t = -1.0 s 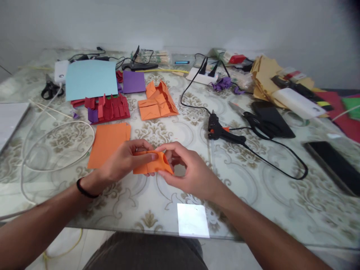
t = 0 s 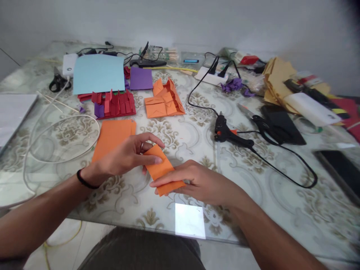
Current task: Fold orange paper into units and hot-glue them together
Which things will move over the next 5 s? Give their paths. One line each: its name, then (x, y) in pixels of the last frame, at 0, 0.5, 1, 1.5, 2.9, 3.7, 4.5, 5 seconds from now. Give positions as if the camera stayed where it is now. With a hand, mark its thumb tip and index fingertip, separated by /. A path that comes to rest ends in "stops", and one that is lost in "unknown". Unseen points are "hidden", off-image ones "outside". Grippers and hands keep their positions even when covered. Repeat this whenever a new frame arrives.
folded orange paper piece: (163, 171) (161, 164) (164, 168) (162, 158) (160, 161) stops
left hand: (164, 160)/(163, 150) (163, 162)/(166, 160) (170, 172)/(171, 176) (164, 155)/(162, 156) (165, 154)/(163, 161) stops
right hand: (165, 189)/(148, 187) (162, 174)/(154, 181) (158, 177)/(169, 190) (168, 153)/(171, 149) (165, 155)/(167, 161) (166, 156)/(168, 162) (171, 153)/(175, 160) (172, 154)/(176, 162)

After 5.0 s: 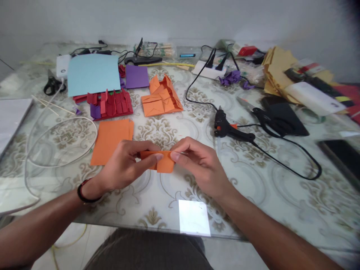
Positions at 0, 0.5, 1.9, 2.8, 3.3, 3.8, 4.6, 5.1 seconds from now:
folded orange paper piece: (159, 161) (157, 157) (158, 152) (159, 152) (158, 152) (160, 160) (163, 165) (161, 169)
left hand: (163, 156)/(162, 161) (162, 150)/(156, 158) (159, 149)/(143, 159) (161, 150)/(142, 159) (161, 150)/(140, 160) (163, 157)/(139, 162) (163, 155)/(143, 167) (163, 155)/(160, 165)
right hand: (170, 153)/(175, 161) (160, 158)/(171, 164) (165, 152)/(169, 165) (160, 157)/(173, 164) (170, 148)/(169, 167) (168, 152)/(171, 158) (166, 151)/(169, 156) (165, 156)/(167, 160)

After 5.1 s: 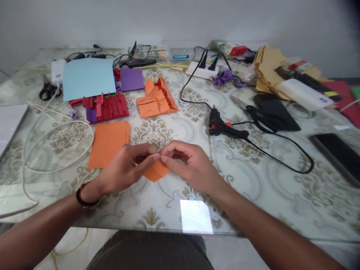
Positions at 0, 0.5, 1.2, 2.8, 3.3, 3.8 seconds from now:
folded orange paper piece: (156, 170) (149, 162) (155, 172) (157, 163) (155, 159) (161, 169)
left hand: (159, 156)/(156, 165) (152, 148)/(148, 158) (158, 163)/(160, 170) (151, 157)/(149, 155) (151, 151)/(148, 151) (154, 160)/(152, 160)
right hand: (161, 157)/(163, 160) (166, 157)/(170, 159) (164, 166)/(166, 165) unknown

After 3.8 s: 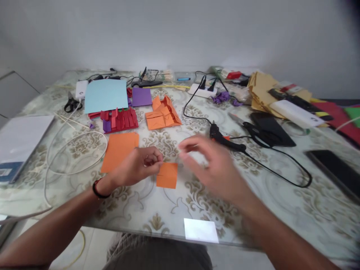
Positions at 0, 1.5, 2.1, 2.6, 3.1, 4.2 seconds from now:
folded orange paper piece: (167, 175) (168, 175) (162, 168) (159, 164) (169, 161) (168, 156)
left hand: (162, 167)/(159, 166) (158, 166)/(156, 167) (165, 162)/(155, 171) (162, 162)/(144, 166) (161, 158)/(168, 153) (159, 166)/(165, 153)
right hand: (177, 156)/(175, 149) (172, 166)/(175, 168) (169, 164)/(173, 168) (171, 163)/(169, 152) (177, 162)/(172, 162) (180, 164)/(178, 157)

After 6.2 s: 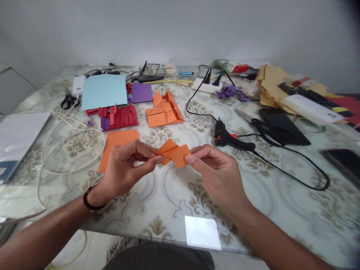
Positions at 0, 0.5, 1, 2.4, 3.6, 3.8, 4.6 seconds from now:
folded orange paper piece: (173, 153) (173, 151) (172, 153) (178, 159) (174, 161) (172, 162) (173, 169)
left hand: (161, 160)/(152, 161) (153, 146)/(156, 141) (162, 158)/(159, 156) (164, 165)/(161, 167) (168, 168)/(163, 170) (165, 167)/(163, 168) (164, 176)/(172, 181)
right hand: (184, 155)/(188, 161) (184, 151)/(188, 158) (179, 156)/(181, 159) (177, 164)/(173, 162) (177, 169)/(178, 167) (182, 165)/(186, 168) (184, 170)/(182, 171)

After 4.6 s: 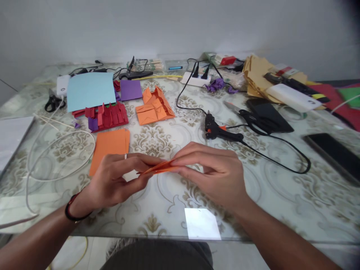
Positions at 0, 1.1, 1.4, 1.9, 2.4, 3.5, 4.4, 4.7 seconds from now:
folded orange paper piece: (160, 167) (158, 170) (159, 159) (158, 166) (160, 159) (151, 158) (156, 162) (157, 166)
left hand: (153, 175)/(160, 179) (148, 178)/(150, 179) (149, 166)/(148, 170) (154, 170)/(161, 169) (158, 166)/(165, 170) (153, 164)/(157, 169) (153, 165)/(154, 158) (156, 166)/(157, 168)
right hand: (171, 167)/(168, 169) (176, 164)/(177, 167) (169, 162)/(170, 158) (164, 169)/(165, 168) (161, 165)/(166, 167) (188, 138)/(190, 145) (172, 163)/(175, 172) (168, 168)/(167, 171)

